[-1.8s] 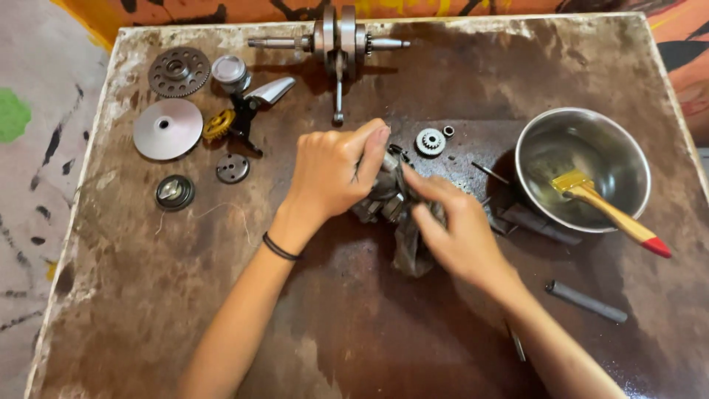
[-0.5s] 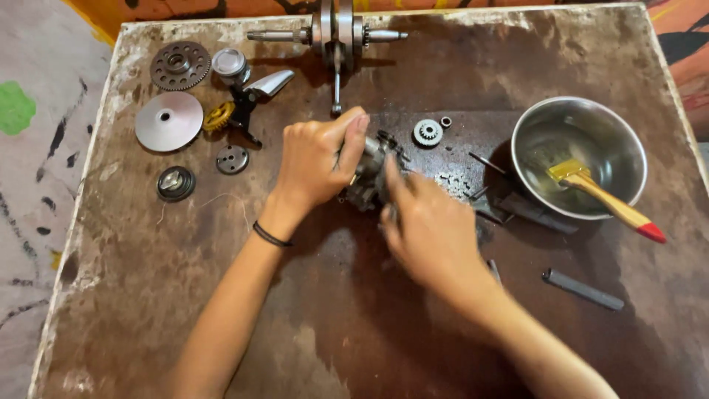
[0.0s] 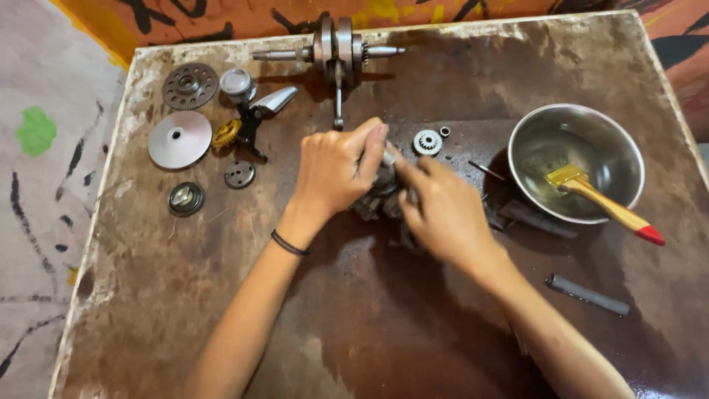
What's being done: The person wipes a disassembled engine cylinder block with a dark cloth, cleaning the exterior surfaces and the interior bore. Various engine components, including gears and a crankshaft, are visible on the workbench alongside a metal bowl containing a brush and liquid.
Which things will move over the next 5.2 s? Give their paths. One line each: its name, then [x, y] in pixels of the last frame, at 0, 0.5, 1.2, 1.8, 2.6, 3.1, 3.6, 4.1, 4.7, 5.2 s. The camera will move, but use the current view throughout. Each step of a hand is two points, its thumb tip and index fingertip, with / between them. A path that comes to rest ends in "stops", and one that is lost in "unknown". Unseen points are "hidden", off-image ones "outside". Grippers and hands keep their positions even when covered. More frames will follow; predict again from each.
grey metal carburetor with intake pipe: [380, 188] [382, 191] [375, 187] [375, 186] [380, 185] [377, 182] [358, 167] [389, 153] [394, 142] [387, 169]
dark grey cloth rag: [407, 222] [409, 221] [489, 235] [400, 224] [425, 229] [419, 228] [369, 224] [361, 218] [384, 196] [391, 195]
left hand: [382, 131]/[378, 139] [382, 136]/[384, 138] [368, 130]/[364, 147] [375, 126]/[375, 133] [371, 129]/[373, 136] [362, 126]/[362, 138] [337, 117]/[345, 132] [348, 118]/[353, 127] [361, 124]/[364, 130] [363, 127]/[367, 125]
right hand: [403, 198]/[392, 151] [405, 221]/[399, 166] [394, 223]/[393, 166] [396, 229]/[396, 171] [420, 195]/[399, 164] [414, 196]/[394, 165] [377, 199]/[375, 143] [372, 201]/[384, 140] [375, 199]/[385, 127] [388, 192]/[382, 126]

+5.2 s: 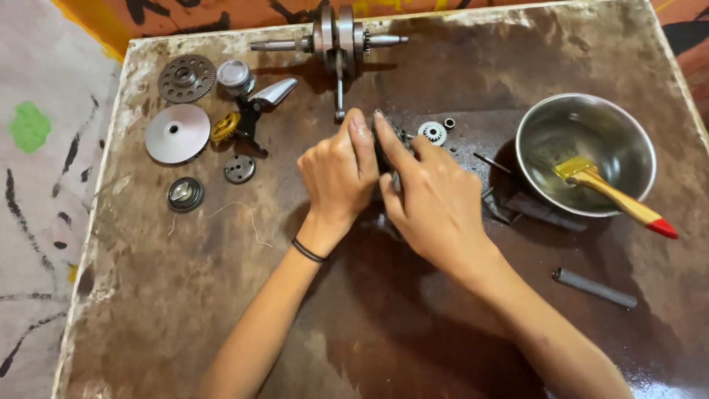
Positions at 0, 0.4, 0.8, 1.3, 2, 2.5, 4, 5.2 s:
grey metal carburetor with intake pipe: [385, 161] [369, 166] [372, 184] [380, 178] [396, 168] [402, 149] [408, 124] [394, 170]
dark grey cloth rag: [390, 188] [396, 223] [416, 243] [434, 228] [417, 241] [423, 188] [420, 174] [472, 228]
left hand: [359, 118]/[364, 116] [333, 129]/[341, 137] [381, 201]/[345, 196] [397, 179]/[362, 188] [408, 111]/[381, 121] [426, 72]/[414, 55] [434, 49]/[427, 53] [452, 112]/[411, 101]
right hand: [387, 185]/[380, 117] [397, 196]/[385, 142] [409, 223]/[394, 172] [422, 228]/[416, 171] [421, 233]/[412, 189] [420, 190]/[404, 144] [408, 195]/[394, 145] [484, 204]/[483, 162]

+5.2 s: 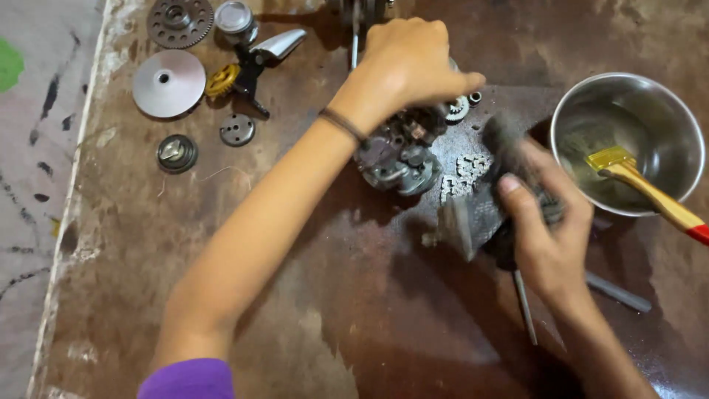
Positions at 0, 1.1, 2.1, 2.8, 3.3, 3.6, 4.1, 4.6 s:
grey metal carburetor with intake pipe: [401, 144] [387, 155] [387, 143] [390, 141] [386, 132] [389, 145] [389, 147] [371, 144]
dark grey cloth rag: [483, 211] [443, 181] [426, 194] [424, 209] [417, 206] [425, 189] [431, 195] [394, 150]
left hand: [471, 83]/[426, 68] [449, 95]/[436, 86] [447, 87]/[433, 81] [445, 79]/[431, 76] [439, 69]/[430, 64] [448, 82]/[435, 77] [438, 80]/[422, 73] [438, 77]/[426, 65]
right hand: [500, 186]/[503, 140] [451, 199]/[440, 156] [431, 191]/[435, 174] [423, 193]/[431, 185] [435, 185]/[442, 173] [438, 175]/[436, 153] [440, 156]/[434, 166] [406, 164]/[406, 134]

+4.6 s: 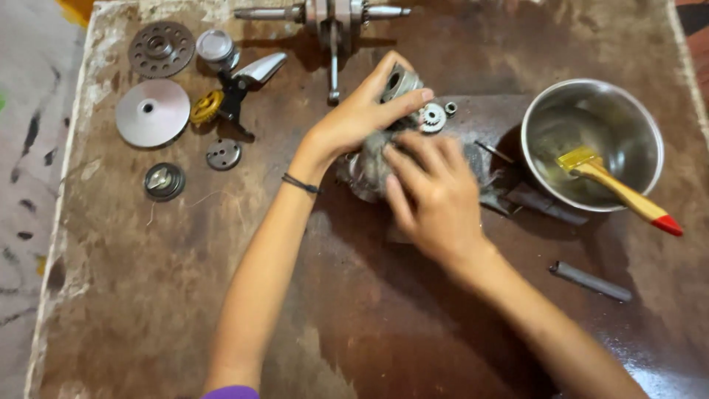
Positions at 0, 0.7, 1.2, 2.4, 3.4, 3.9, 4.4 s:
grey metal carburetor with intake pipe: [366, 161] [372, 151] [380, 169] [395, 164] [388, 180] [384, 199] [384, 187]
dark grey cloth rag: [388, 166] [467, 186] [441, 169] [483, 141] [438, 182] [425, 199] [412, 206]
left hand: [426, 97]/[414, 86] [428, 106]/[417, 97] [420, 98]/[405, 98] [432, 107]/[430, 83] [422, 131]/[423, 101] [433, 141]/[437, 115] [435, 138]/[434, 116]
right hand: [400, 179]/[399, 151] [369, 183]/[382, 180] [452, 122]/[455, 115] [502, 148]/[502, 116] [428, 173]/[439, 165] [412, 193]/[414, 177] [404, 208]/[401, 191]

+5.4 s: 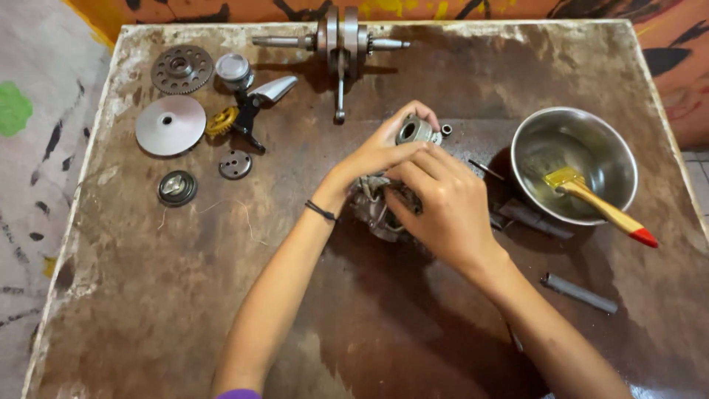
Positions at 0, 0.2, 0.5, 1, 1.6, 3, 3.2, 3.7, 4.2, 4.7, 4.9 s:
grey metal carburetor with intake pipe: [379, 197] [379, 205] [374, 200] [386, 201] [374, 200] [383, 202] [381, 206] [381, 207] [382, 208] [390, 213] [384, 213]
dark grey cloth rag: [403, 199] [396, 200] [396, 203] [430, 196] [402, 213] [411, 221] [403, 235] [404, 234] [410, 239] [423, 233] [413, 247]
left hand: [432, 148]/[434, 128] [436, 153]/[435, 133] [432, 149]/[431, 132] [425, 144]/[425, 127] [425, 148]/[424, 133] [430, 150]/[426, 131] [436, 158]/[432, 138] [437, 154]/[434, 136] [437, 155]/[434, 137] [442, 162]/[439, 141] [440, 163]/[437, 142]
right hand: [388, 203]/[393, 188] [390, 209]/[395, 194] [387, 212]/[394, 195] [423, 181]/[424, 162] [389, 218]/[389, 199] [393, 227]/[402, 210] [394, 235]/[397, 221] [396, 236]/[391, 218] [396, 239]/[395, 221] [410, 229]/[413, 213] [408, 235]/[406, 220]

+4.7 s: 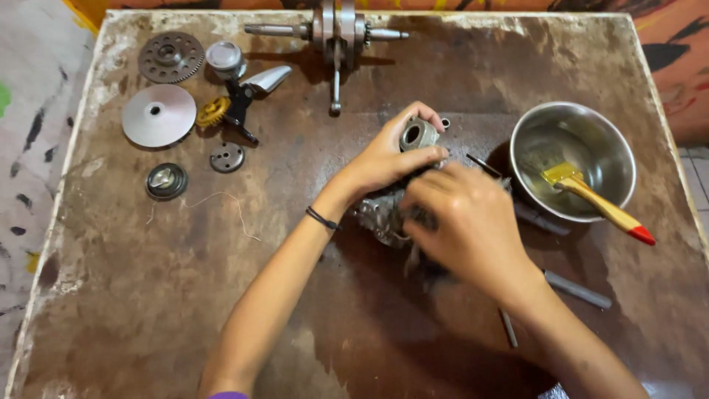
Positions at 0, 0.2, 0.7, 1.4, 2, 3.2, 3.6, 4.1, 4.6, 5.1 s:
grey metal carburetor with intake pipe: [388, 206] [382, 207] [387, 205] [401, 186] [395, 151] [472, 160] [463, 140] [464, 137] [459, 135] [440, 128]
dark grey cloth rag: [423, 227] [413, 242] [433, 251] [603, 152] [417, 190] [479, 188] [457, 192] [458, 185] [458, 179] [451, 180]
left hand: [442, 153]/[439, 132] [440, 155]/[437, 133] [441, 157]/[439, 135] [427, 128]/[414, 109] [416, 122]/[428, 106] [506, 96]/[484, 96] [492, 108]/[484, 119] [494, 104]/[488, 107] [485, 100]/[481, 106] [456, 88]/[455, 102]
right hand: [410, 223]/[413, 207] [407, 230]/[406, 214] [423, 215]/[406, 193] [591, 148]/[592, 125] [421, 233]/[438, 190] [470, 222]/[486, 188] [441, 223]/[454, 204] [457, 222]/[464, 206] [466, 210]/[458, 180] [468, 213]/[468, 173]

